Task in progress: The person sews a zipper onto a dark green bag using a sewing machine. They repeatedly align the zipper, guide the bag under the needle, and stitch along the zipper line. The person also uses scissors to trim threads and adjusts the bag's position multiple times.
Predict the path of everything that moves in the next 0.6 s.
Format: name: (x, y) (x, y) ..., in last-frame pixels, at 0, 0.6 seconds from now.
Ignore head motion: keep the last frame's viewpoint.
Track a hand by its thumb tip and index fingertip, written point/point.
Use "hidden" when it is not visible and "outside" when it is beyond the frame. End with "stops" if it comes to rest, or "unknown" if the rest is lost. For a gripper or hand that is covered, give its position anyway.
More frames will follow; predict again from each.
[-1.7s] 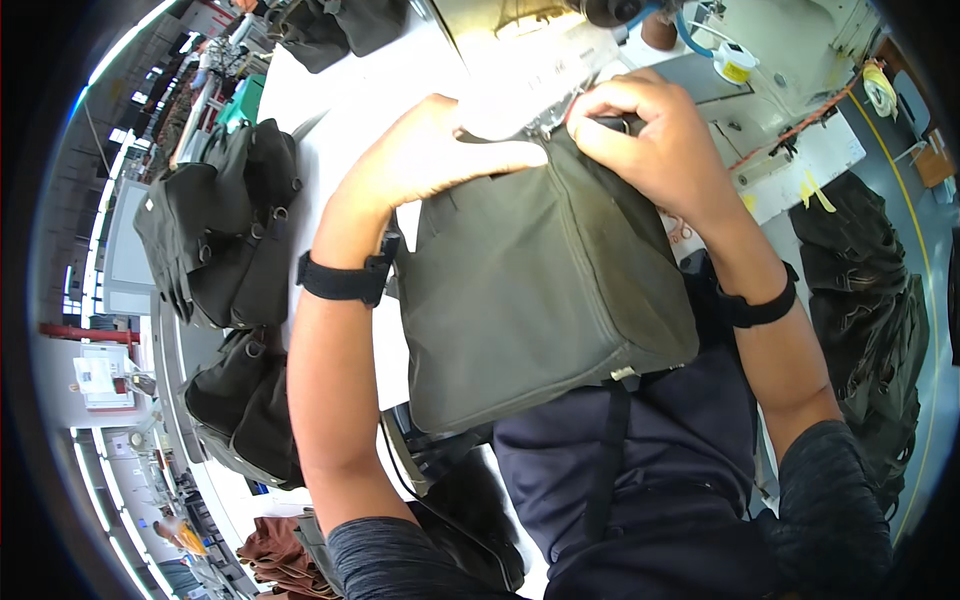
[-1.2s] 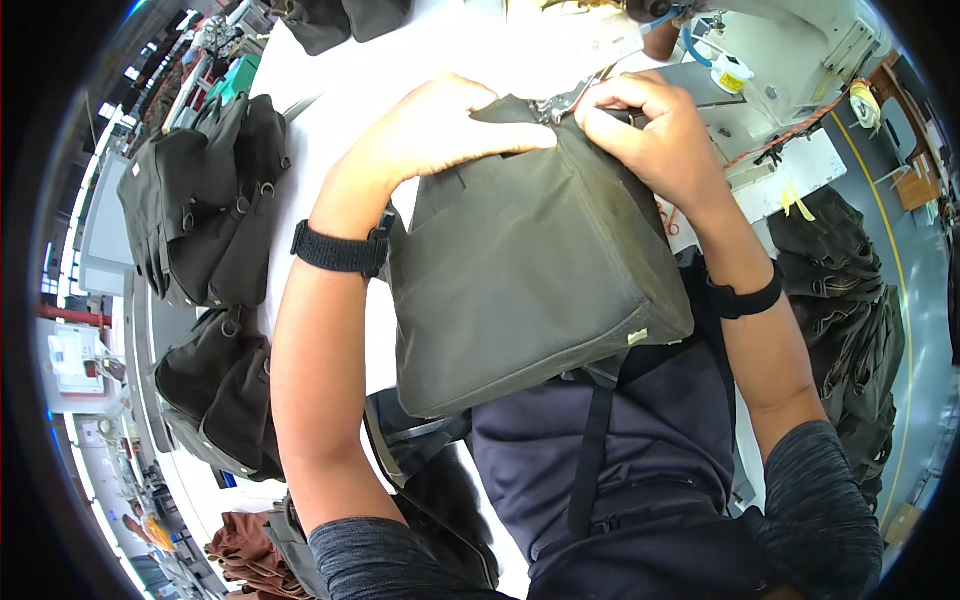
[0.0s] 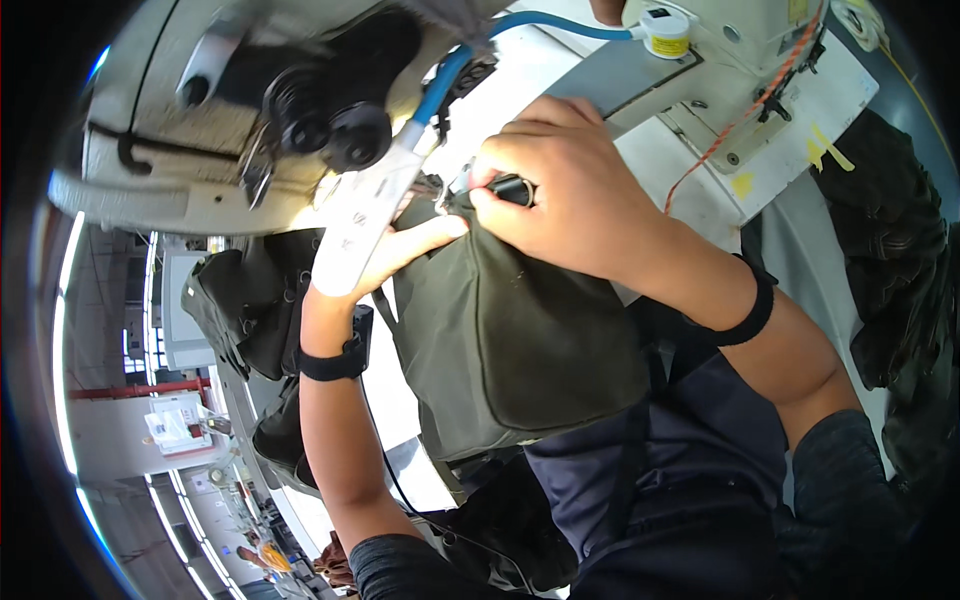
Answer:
dark green zippered bag: (510, 330) (454, 320)
left hand: (443, 228)/(423, 218) (454, 220)/(442, 135)
right hand: (489, 199)/(499, 189) (503, 220)/(515, 206)

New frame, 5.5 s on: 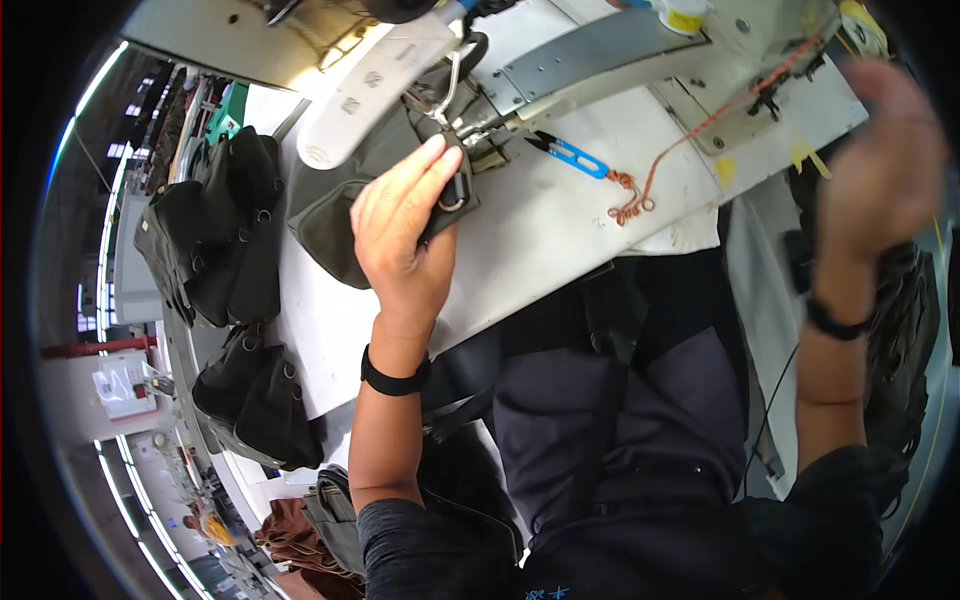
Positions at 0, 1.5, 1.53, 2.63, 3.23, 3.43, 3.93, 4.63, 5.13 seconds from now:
dark green zippered bag: (367, 192) (421, 190) (422, 186) (374, 189) (376, 193) (374, 187) (359, 185) (375, 177) (383, 176)
left hand: (446, 198)/(451, 155) (420, 178)/(408, 152) (422, 174)/(407, 145) (468, 193)/(441, 153) (464, 172)/(453, 174) (453, 165)/(450, 169) (439, 145)/(438, 147) (461, 199)/(458, 161) (491, 211)/(459, 153)
right hand: (867, 73)/(853, 38) (492, 173)/(469, 165) (491, 171)/(468, 162) (489, 161)/(469, 157) (492, 179)/(491, 189) (490, 171)/(494, 190) (477, 146)/(499, 174) (491, 190)/(484, 170) (485, 186)/(477, 170)

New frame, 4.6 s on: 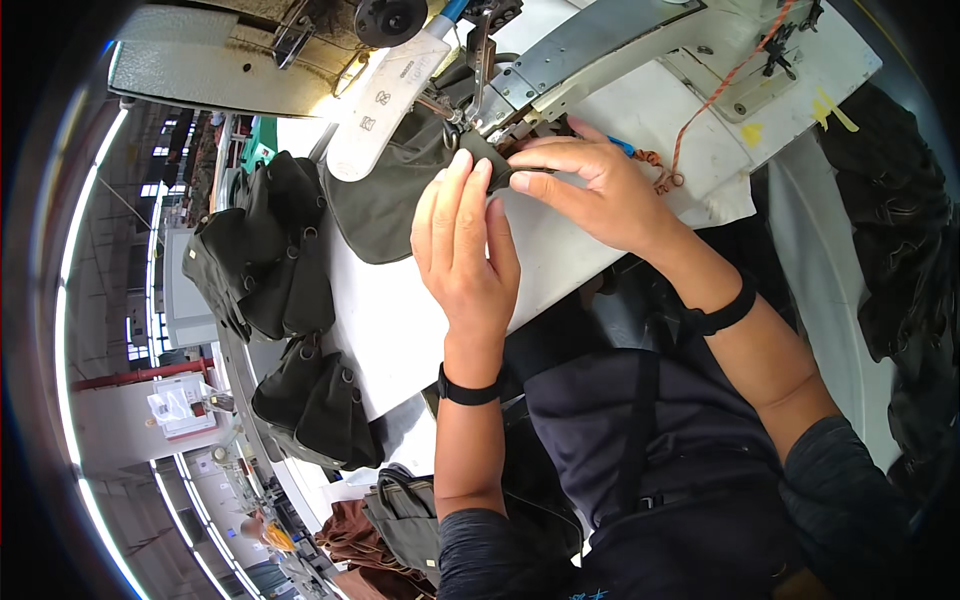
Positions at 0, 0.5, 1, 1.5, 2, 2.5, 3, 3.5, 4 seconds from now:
dark green zippered bag: (408, 187) (415, 186) (396, 184) (401, 179) (403, 181) (396, 172) (396, 167) stops
left hand: (492, 198)/(482, 163) (522, 206)/(481, 155) (524, 190)/(460, 138) (478, 204)/(477, 153) stops
right hand: (519, 186)/(511, 168) (511, 182)/(502, 169) (504, 148)/(504, 163) (498, 146)/(504, 168) (503, 118)/(536, 163) (528, 85)/(513, 88) (501, 100)/(505, 91) (501, 107)/(515, 103) (507, 105)/(515, 100)

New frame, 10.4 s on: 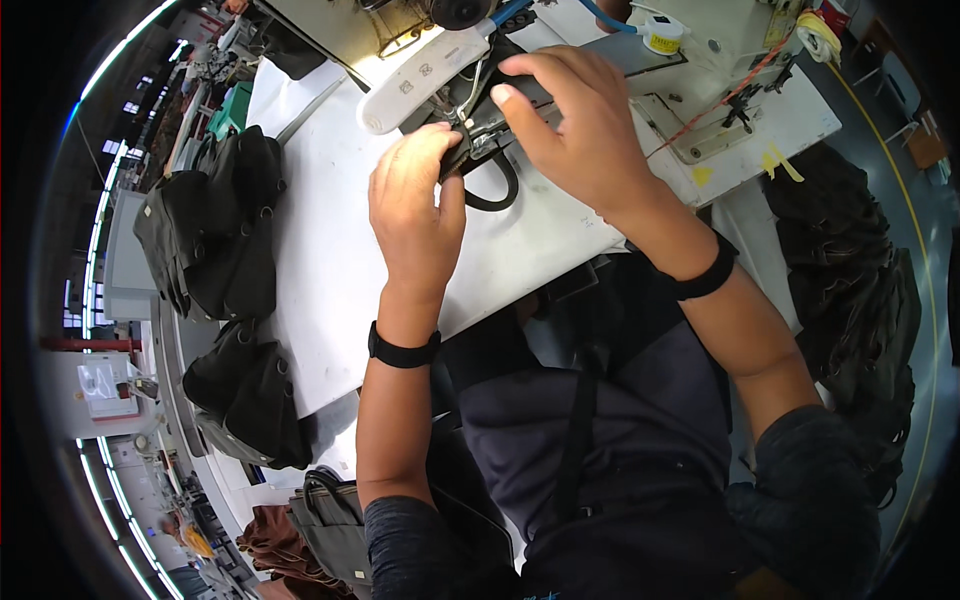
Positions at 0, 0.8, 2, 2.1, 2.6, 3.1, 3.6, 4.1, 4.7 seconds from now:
dark green zippered bag: (465, 105) (465, 100) (462, 107) (461, 106) (452, 113) (448, 102) (451, 91) (452, 103) (458, 104)
left hand: (447, 169)/(449, 131) (446, 162)/(451, 146) (459, 173)/(458, 150) (462, 181)/(462, 157) (460, 175)/(455, 146) (454, 157)/(455, 145) (453, 156)/(448, 139) (451, 169)/(451, 141) (462, 182)/(460, 152)
right hand: (501, 98)/(513, 74) (480, 97)/(501, 98) (509, 146)/(503, 137) (492, 159)/(475, 158) (481, 161)/(470, 170) (472, 159)/(465, 171) (470, 152)/(468, 176) (473, 150)/(468, 176) (489, 147)/(477, 177)

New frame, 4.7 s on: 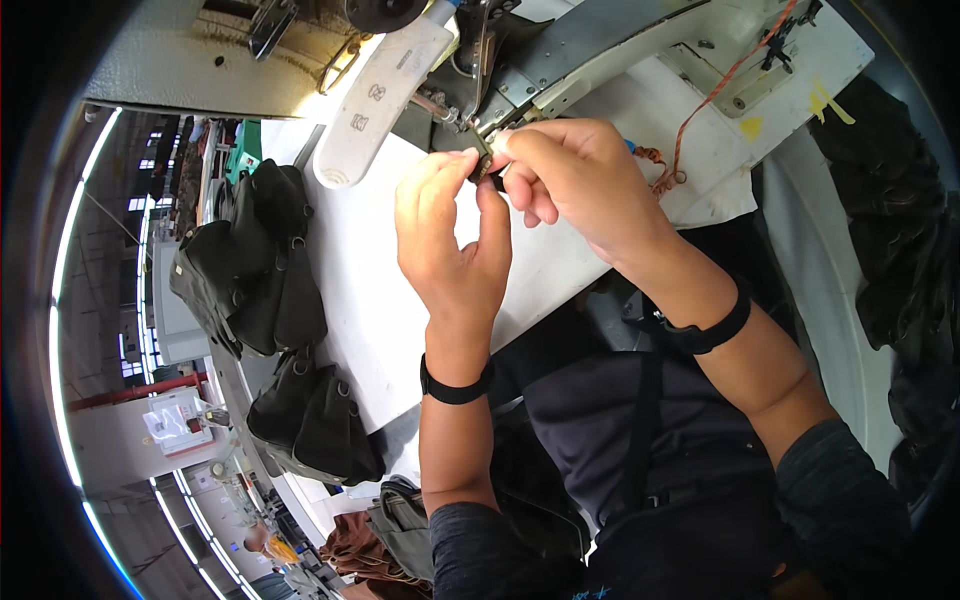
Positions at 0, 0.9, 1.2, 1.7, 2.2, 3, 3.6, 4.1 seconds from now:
dark green zippered bag: (454, 102) (462, 106) (466, 112) (474, 109) (461, 102) (469, 103) stops
left hand: (482, 185)/(470, 155) (477, 176)/(463, 153) (472, 178)/(468, 160) (467, 169)/(463, 148) (463, 177)/(459, 154) (469, 165)/(458, 143) (465, 159)/(461, 143) (451, 158)/(457, 143)
right hand: (502, 143)/(496, 179) (488, 148)/(491, 177) (488, 148)/(485, 172) (490, 147)/(480, 167) (496, 156)/(481, 190) (485, 142)/(478, 174) (493, 152)/(469, 174) (549, 207)/(541, 219)

